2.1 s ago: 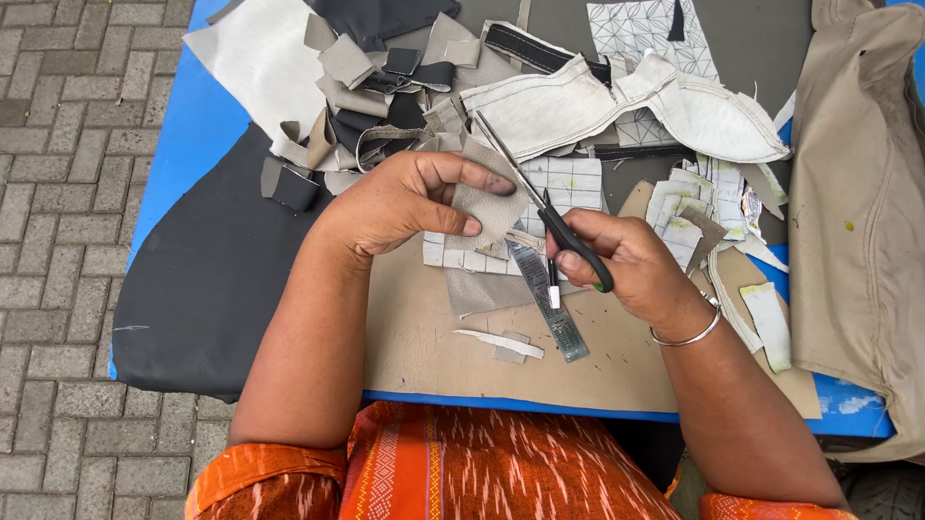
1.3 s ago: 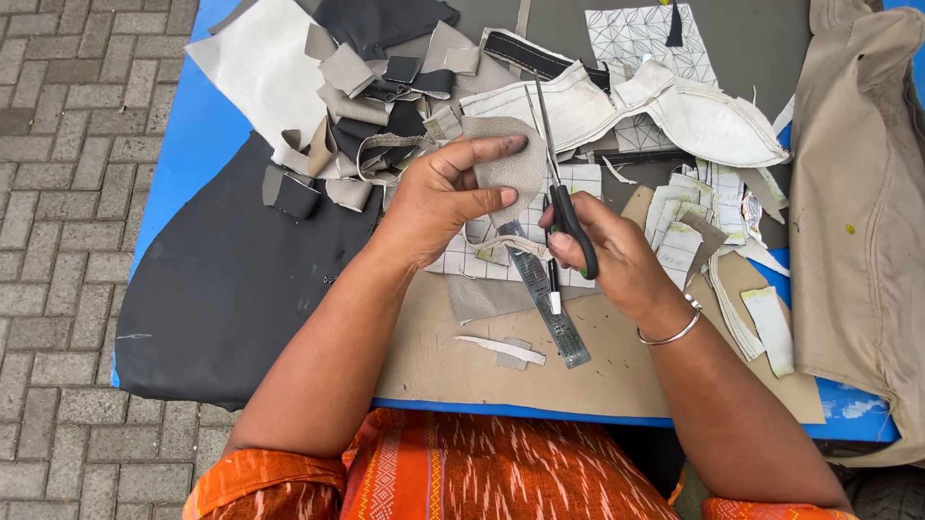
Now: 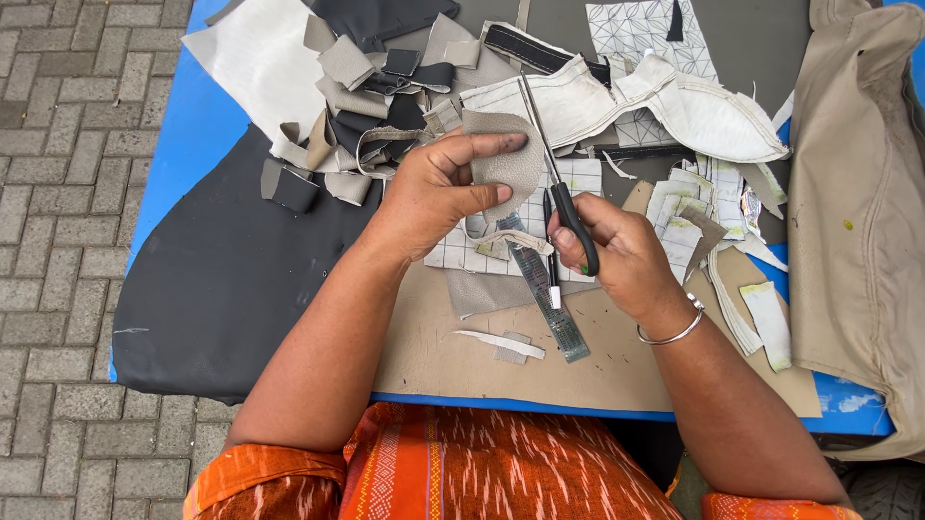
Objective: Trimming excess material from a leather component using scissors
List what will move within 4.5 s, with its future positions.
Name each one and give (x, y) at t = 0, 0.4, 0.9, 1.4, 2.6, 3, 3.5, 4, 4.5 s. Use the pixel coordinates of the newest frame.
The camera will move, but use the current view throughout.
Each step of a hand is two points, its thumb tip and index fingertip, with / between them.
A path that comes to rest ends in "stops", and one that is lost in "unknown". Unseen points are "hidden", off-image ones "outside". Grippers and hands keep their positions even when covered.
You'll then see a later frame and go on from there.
black-handled scissors: (556, 182) (604, 150) (569, 145) (559, 137) stops
oval grey leather piece: (506, 162) (512, 165) (485, 141) (514, 181) (562, 191) (563, 179) (550, 174) (555, 192) (566, 207)
left hand: (501, 195)/(506, 141) (512, 202)/(519, 145) (499, 171)/(487, 107) (526, 192)/(525, 149) (546, 199)/(527, 151) (545, 206)/(551, 173) (534, 204)/(537, 156) (549, 226)/(565, 158) (553, 209)/(562, 173)
right hand: (556, 230)/(553, 237) (572, 199)/(573, 188) (579, 198)/(606, 169) (538, 200)/(526, 153) (576, 177)/(577, 178) (572, 176)/(574, 165) (561, 204)/(567, 201) (570, 184)/(569, 191) (575, 182)/(583, 190)

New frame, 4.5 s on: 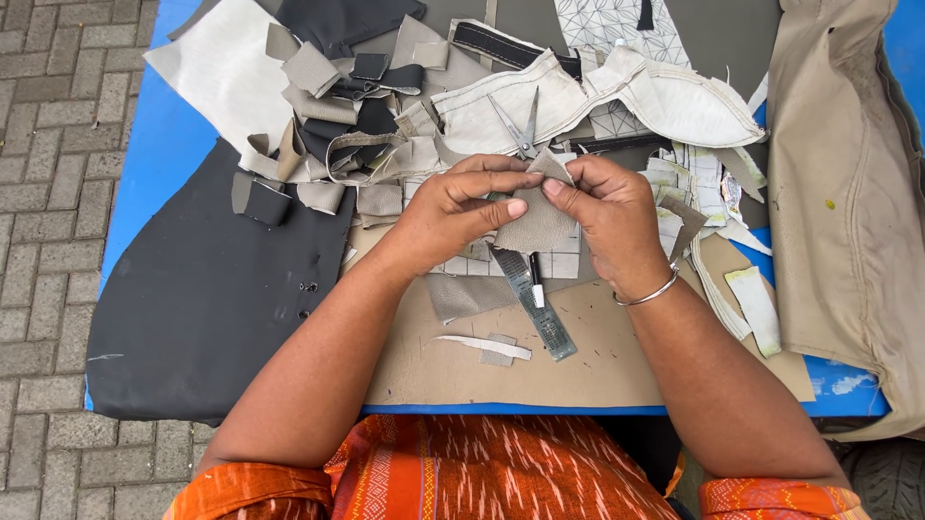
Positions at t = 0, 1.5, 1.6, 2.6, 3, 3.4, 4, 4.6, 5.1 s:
black-handled scissors: (526, 146) (526, 155) (526, 155) (528, 196) (510, 203) (497, 168) (490, 172) (539, 133) (511, 173)
oval grey leather piece: (539, 205) (490, 177) (489, 178) (479, 172) (470, 178) (459, 172) (457, 181) (455, 182) (434, 163)
black pen with white cap: (536, 274) (536, 274) (561, 298) (506, 272) (481, 277) (484, 272) (507, 293) (611, 199) (611, 199)
left hand: (524, 209)/(530, 171) (484, 176)/(482, 141) (484, 178)/(482, 143) (479, 172)/(473, 136) (469, 180)/(467, 140) (456, 172)/(453, 132) (462, 181)/(461, 140) (461, 184)/(463, 142) (435, 164)/(434, 121)
right hand: (547, 180)/(556, 187) (553, 216)/(561, 165) (560, 215)/(562, 163) (555, 224)/(541, 188) (538, 235)/(514, 200) (534, 220)/(519, 191) (524, 222)/(498, 198) (538, 201)/(561, 137) (502, 226)/(500, 199)

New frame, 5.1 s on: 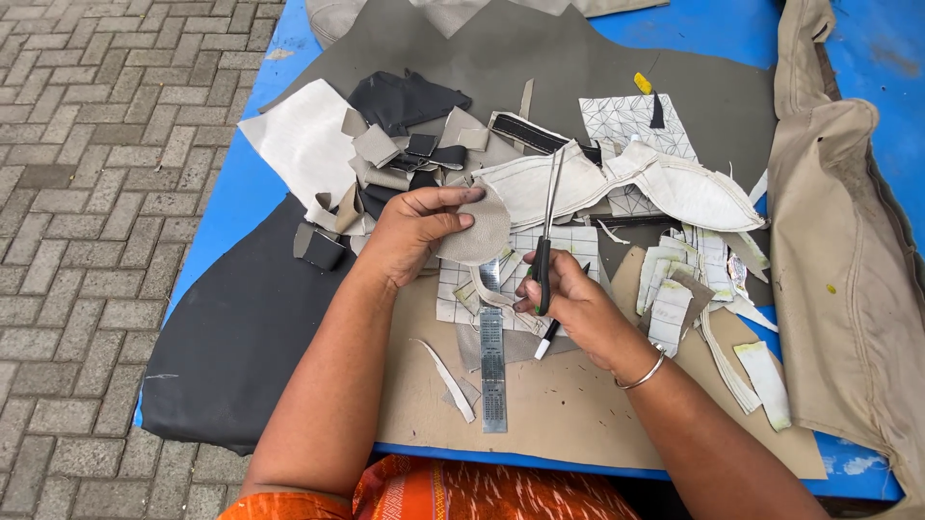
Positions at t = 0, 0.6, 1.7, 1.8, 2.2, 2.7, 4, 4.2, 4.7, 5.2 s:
black-handled scissors: (545, 238) (552, 230) (527, 245) stops
oval grey leather piece: (476, 225) (484, 239) (486, 241) (486, 239) (485, 242) (483, 239) (486, 241) stops
left hand: (477, 226)/(479, 191) (486, 236)/(490, 202) (483, 237)/(491, 204) (484, 238)/(490, 205) (484, 237)/(490, 207) (484, 234)/(491, 204) (486, 237)/(494, 207) (488, 241)/(496, 211) (490, 243)/(500, 213) (490, 246)/(501, 217)
right hand: (529, 283)/(528, 259) (548, 283)/(544, 248) (531, 290)/(523, 280) (530, 290)/(522, 279) (525, 295)/(519, 280) (523, 291)/(521, 277) stops

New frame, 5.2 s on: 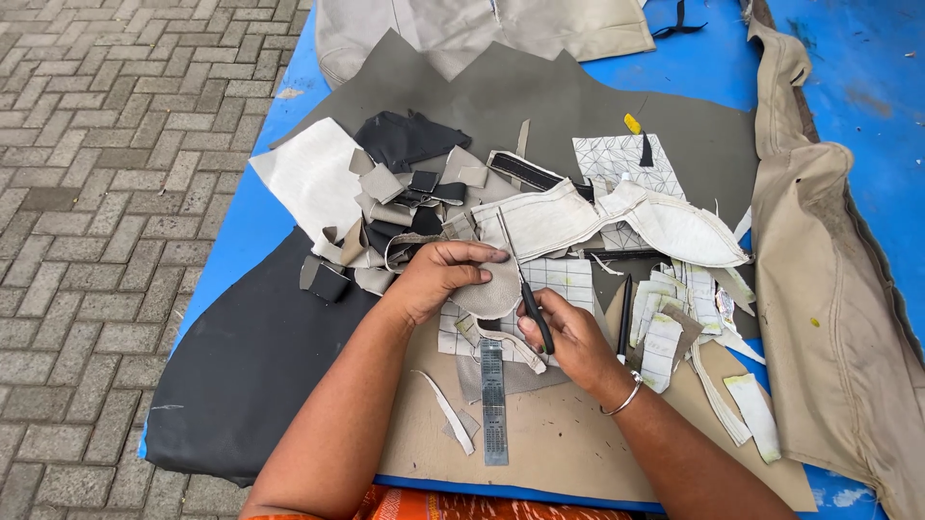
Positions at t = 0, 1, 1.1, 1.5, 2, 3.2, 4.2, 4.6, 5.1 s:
black-handled scissors: (523, 282) (523, 280) (524, 279) (526, 278) (526, 279) (523, 275) (565, 252) (548, 257) (523, 274)
oval grey leather piece: (488, 283) (491, 287) (492, 288) (494, 288) (493, 289) (489, 224) (460, 233) (486, 233) (476, 229)
left hand: (491, 282)/(502, 254) (492, 282)/(502, 256) (495, 285)/(505, 258) (498, 286)/(507, 260) (495, 285)/(505, 260) (493, 246)/(476, 204) (452, 235)/(452, 220) (464, 227)/(471, 217) (452, 222)/(459, 213)
right hand: (525, 322)/(522, 319) (525, 321)/(522, 320) (526, 321)/(522, 320) (528, 319)/(523, 320) (525, 319)/(523, 317) (520, 317)/(515, 307) (559, 301)/(586, 274) (551, 300)/(594, 251) (498, 342)/(516, 302)

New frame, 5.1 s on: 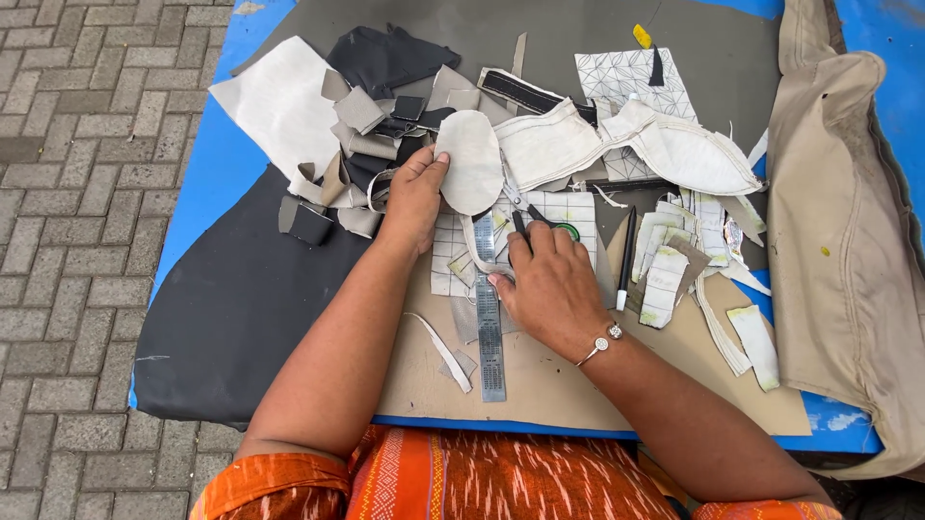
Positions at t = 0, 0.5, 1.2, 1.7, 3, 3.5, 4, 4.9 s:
black-handled scissors: (522, 205) (553, 187) (543, 197) (543, 197) (589, 178) (628, 147) (598, 130) (536, 214)
oval grey leather piece: (470, 162) (461, 150) (448, 151) (412, 141) (477, 277) stops
white stitched leather panel: (607, 139) (607, 139) (607, 139) (607, 139) (608, 140) (573, 82) (549, 130) (493, 105)
curved leather offcut strip: (484, 264) (484, 264) (527, 194) (597, 124) hidden hidden hidden hidden
left hand: (443, 153)/(450, 143) (449, 155)/(440, 130) (441, 145)/(439, 124) (417, 147)/(419, 123) (505, 191)/(505, 118) (523, 90)/(534, 39) (534, 181)/(543, 101) (487, 140)/(464, 95)
right hand: (496, 280)/(515, 238) (548, 237)/(549, 204) (568, 193)/(570, 185) (609, 95)/(608, 79) (595, 225)/(581, 198) (601, 185)/(590, 167) (565, 189)/(585, 133) (541, 265)/(518, 250)

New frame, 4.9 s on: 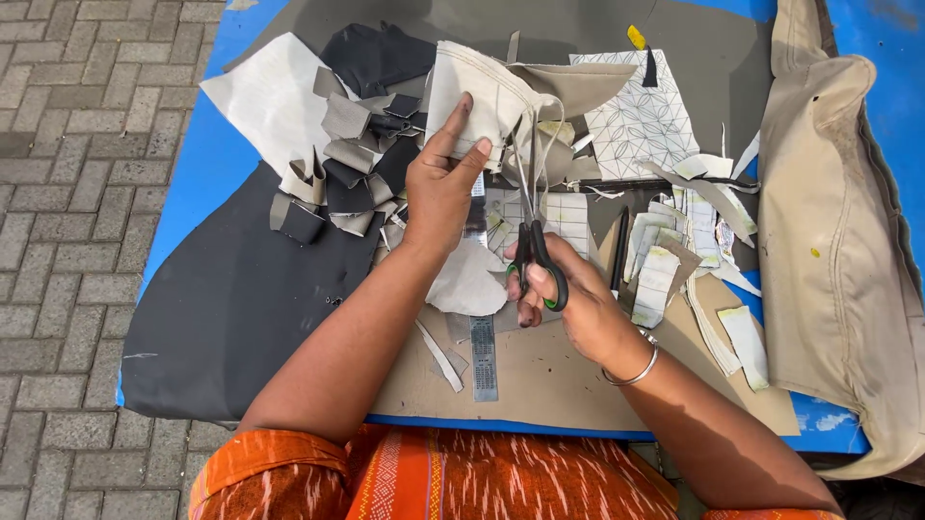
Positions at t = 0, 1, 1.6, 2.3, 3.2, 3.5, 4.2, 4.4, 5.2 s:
black-handled scissors: (529, 217) (554, 189) (560, 193) (533, 210) (526, 211) (527, 213) (532, 210) (534, 207) (542, 207)
white stitched leather panel: (488, 107) (521, 134) (514, 139) (472, 132) (483, 129) (490, 137) (490, 140) (493, 145) (501, 152)
left hand: (482, 142)/(460, 96) (527, 191)/(511, 144) (509, 182)/(497, 127) (492, 172)/(451, 91) (491, 186)/(467, 100) (493, 177)/(474, 112) (501, 178)/(475, 106) (505, 186)/(483, 110) (512, 200)/(497, 120)
right hand: (534, 267)/(512, 252) (546, 220)/(525, 221) (550, 231)/(537, 230) (533, 262)/(531, 252) (524, 260)/(521, 263) (522, 259)/(515, 263) (527, 253)/(518, 260) (529, 249)/(520, 252) (536, 245)/(521, 253)

